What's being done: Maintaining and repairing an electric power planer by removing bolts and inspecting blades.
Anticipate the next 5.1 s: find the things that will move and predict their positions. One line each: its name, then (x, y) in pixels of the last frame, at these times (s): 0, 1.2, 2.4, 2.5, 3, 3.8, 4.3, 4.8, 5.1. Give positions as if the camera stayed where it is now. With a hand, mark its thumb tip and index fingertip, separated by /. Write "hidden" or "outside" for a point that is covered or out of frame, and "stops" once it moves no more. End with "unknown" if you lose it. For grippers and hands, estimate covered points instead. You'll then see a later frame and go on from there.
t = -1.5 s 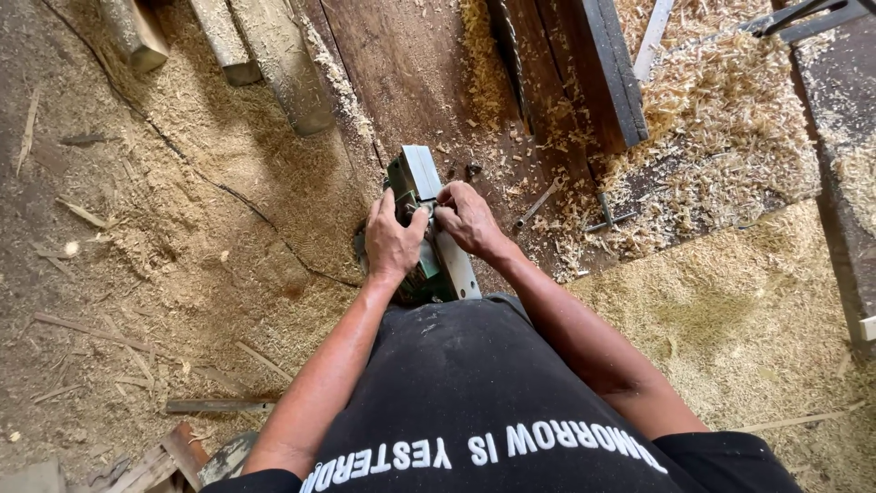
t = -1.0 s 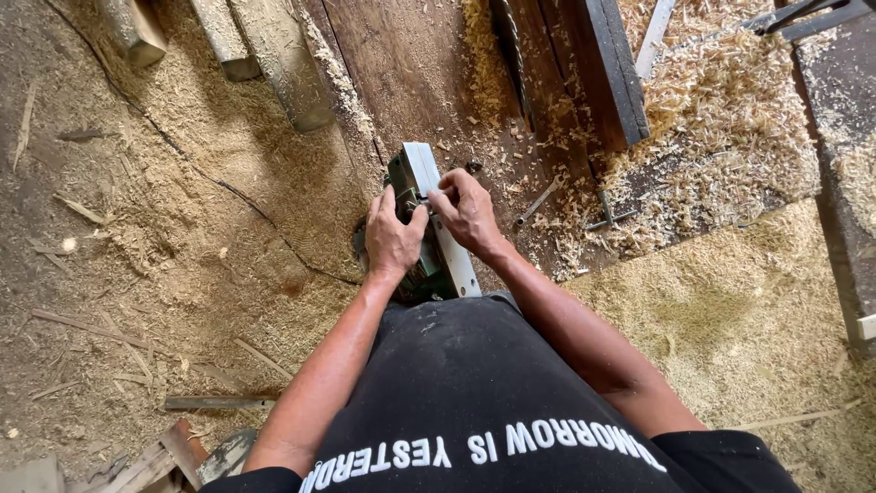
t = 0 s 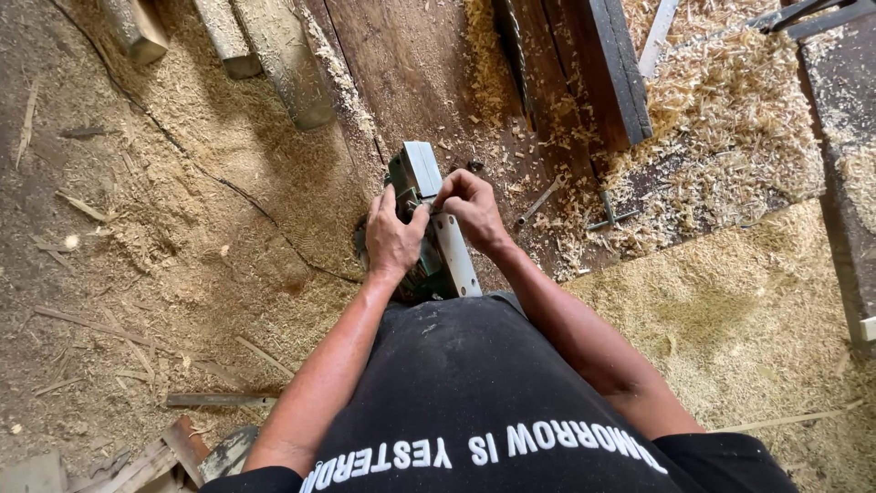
three-hole metal clamp plate: hidden (433, 204) (433, 204) (433, 204) (433, 201) (504, 225) hidden hidden hidden
slotted planer blade: hidden hidden hidden hidden hidden (438, 204) (429, 205) stops
left hand: (424, 205)/(385, 184) (424, 206)/(385, 187) (418, 205)/(381, 185) (418, 205)/(380, 184) (417, 203)/(377, 184) (389, 201)/(369, 186) (406, 211)/(383, 190) stops
right hand: (448, 204)/(444, 196) (444, 208)/(445, 205) (531, 162)/(533, 161) (512, 170)/(506, 168) (450, 206)/(444, 199) (518, 211)/(515, 215) (443, 201)/(444, 202) (427, 206)/(430, 209) (432, 207)/(431, 209)

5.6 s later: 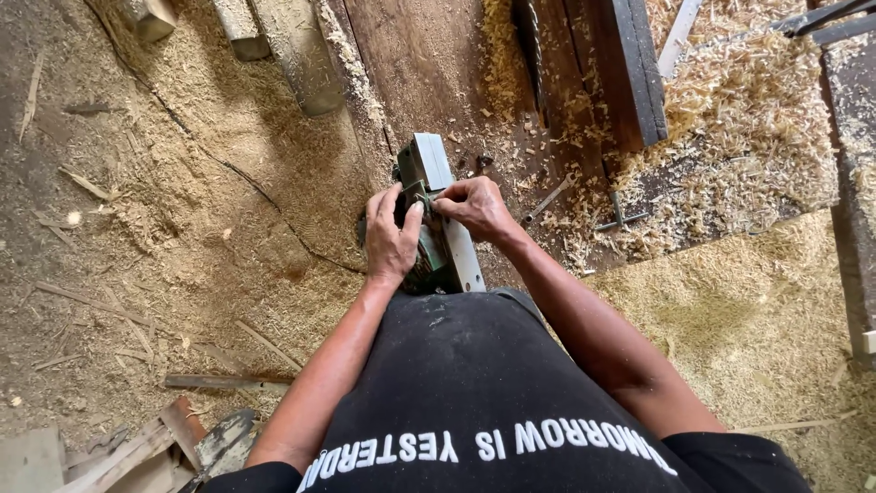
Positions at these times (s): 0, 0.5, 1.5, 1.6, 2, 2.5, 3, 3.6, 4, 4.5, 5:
green electric planer: (435, 222) (438, 219) (459, 198) stops
slotted planer blade: (427, 201) (433, 198) (432, 65) (429, 62) stops
steel flange bolt: hidden hidden hidden hidden hidden hidden hidden (566, 190) (596, 266) (581, 269) (576, 257)
left hand: (418, 206)/(396, 186) (418, 202)/(396, 184) (414, 62)/(431, 59) (403, 59)/(415, 58) (333, 170)/(320, 161) (361, 278)/(350, 274) (357, 272)/(343, 267) (423, 214)/(414, 192) (570, 268)/(562, 237) (568, 272)/(571, 255) (563, 267)/(560, 258)
right hand: (437, 202)/(438, 203) (441, 195)/(441, 200) (547, 212)/(541, 211) (550, 219)/(545, 218) (556, 224)/(551, 225) (536, 191)/(549, 211) (547, 166)/(551, 172) (583, 183)/(556, 176) (611, 272)/(587, 250) (599, 297)/(585, 260) (601, 277)/(575, 250)

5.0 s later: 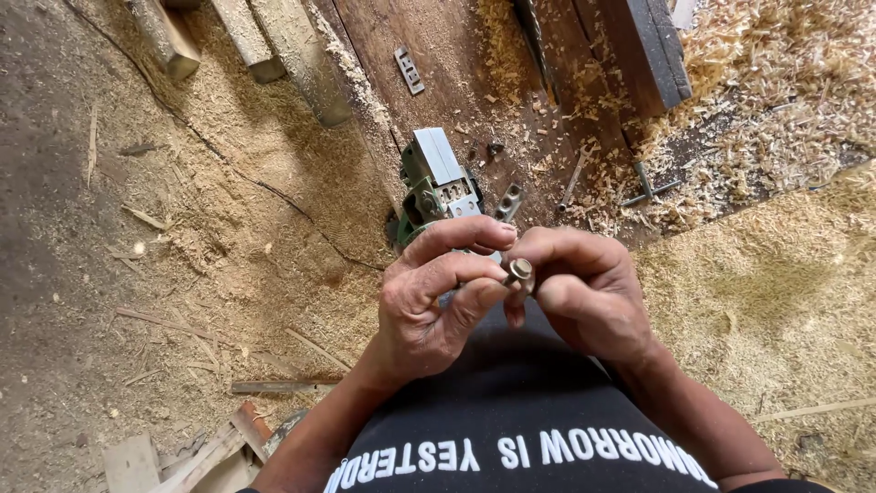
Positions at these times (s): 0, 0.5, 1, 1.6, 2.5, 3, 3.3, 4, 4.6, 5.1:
steel flange bolt: (519, 271) (576, 192) hidden hidden hidden hidden hidden hidden hidden hidden
left hand: (499, 285)/(502, 273) (423, 238)/(421, 223) (435, 192)/(394, 177) (429, 196)/(412, 189) (429, 196)/(411, 183) (421, 194)/(389, 175) (426, 190)/(403, 170) (402, 191)/(393, 178) (432, 203)/(406, 165) (448, 203)/(425, 172)
right hand: (550, 290)/(522, 262) (579, 192)/(577, 191) (507, 208)/(517, 191) (501, 221)/(519, 192) (470, 187)/(466, 195) (454, 192)/(460, 197) (456, 191)/(455, 192) (507, 192)/(503, 187) (488, 216)/(458, 185) (550, 214)/(547, 206)

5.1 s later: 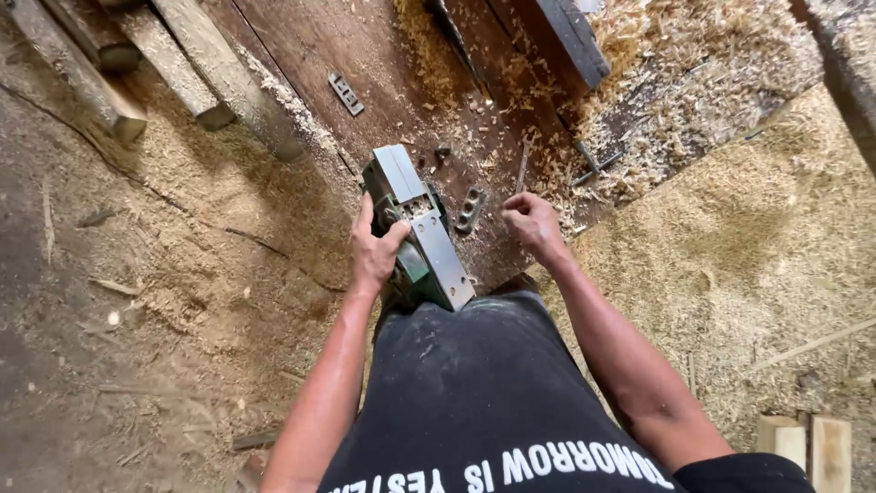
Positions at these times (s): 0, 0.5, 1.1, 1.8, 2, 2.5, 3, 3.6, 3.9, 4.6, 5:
green electric planer: (415, 230) (412, 232) (406, 230) (385, 224) stops
three-hole metal clamp plate: (468, 210) (464, 211) (478, 179) (424, 217) (410, 219) (390, 209) (427, 185) (364, 249) (384, 238) (398, 235) (384, 205)
left hand: (403, 225)/(378, 198) (397, 227)/(365, 198) (395, 226)/(371, 198) (421, 234)/(418, 205) (413, 225)/(417, 216) (409, 207)/(393, 190) (394, 194)/(397, 186) (353, 250)/(343, 240) (324, 240)/(303, 220) (384, 248)/(386, 233) (369, 206)/(370, 213)
right hand: (508, 216)/(504, 209) (459, 231)/(477, 191) (501, 163)/(503, 160) (463, 200)/(460, 189) (457, 212)/(455, 201) unknown

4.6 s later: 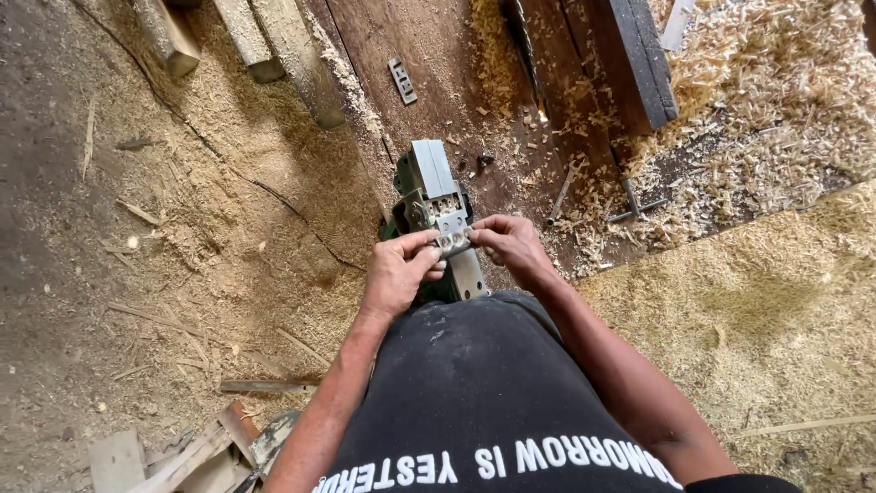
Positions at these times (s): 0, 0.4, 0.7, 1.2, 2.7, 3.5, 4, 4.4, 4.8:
three-hole metal clamp plate: (454, 240) (444, 206) (444, 207) (438, 205) (423, 202) stops
dark steel bolt: (486, 159) (486, 159) (486, 159) (486, 159) (486, 159) (486, 159) (490, 158) (431, 197) (414, 206)
left hand: (436, 249)/(440, 233) (428, 203)/(425, 210) (426, 204)/(424, 213) (419, 200)/(412, 211) (415, 214)/(377, 197) (410, 209)/(374, 192) (415, 218)/(377, 199) (414, 215)/(373, 196) (409, 212)/(374, 199)
right hand: (473, 233)/(471, 234) (458, 193)/(455, 194) (457, 198)/(457, 201) (449, 195)/(447, 198) (449, 199)/(439, 197) (532, 174)/(531, 163) (496, 155)/(489, 159) (438, 189)/(436, 190) (417, 204)/(423, 205)

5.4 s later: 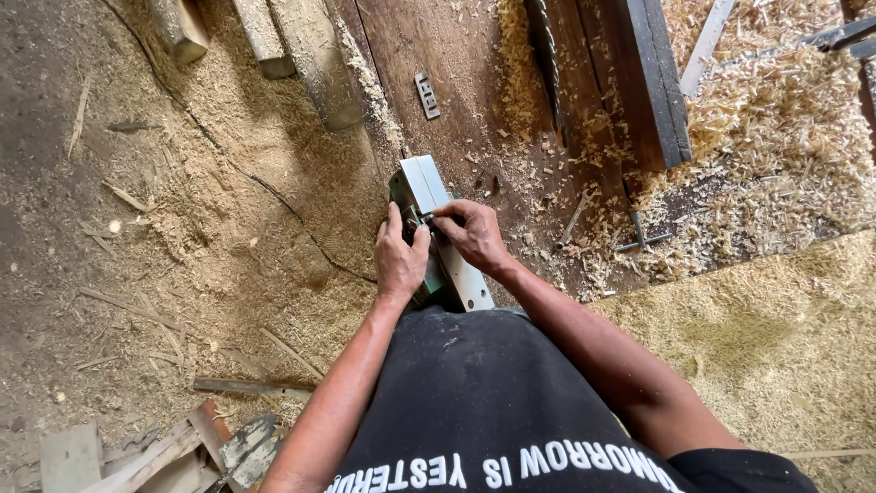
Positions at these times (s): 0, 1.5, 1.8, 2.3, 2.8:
dark steel bolt: (428, 218) hidden hidden (431, 223) (457, 215)
right hand: (437, 219)/(434, 214) (433, 214)/(444, 216) (429, 209)/(449, 224) (440, 221)/(442, 219) (460, 214)/(460, 212)

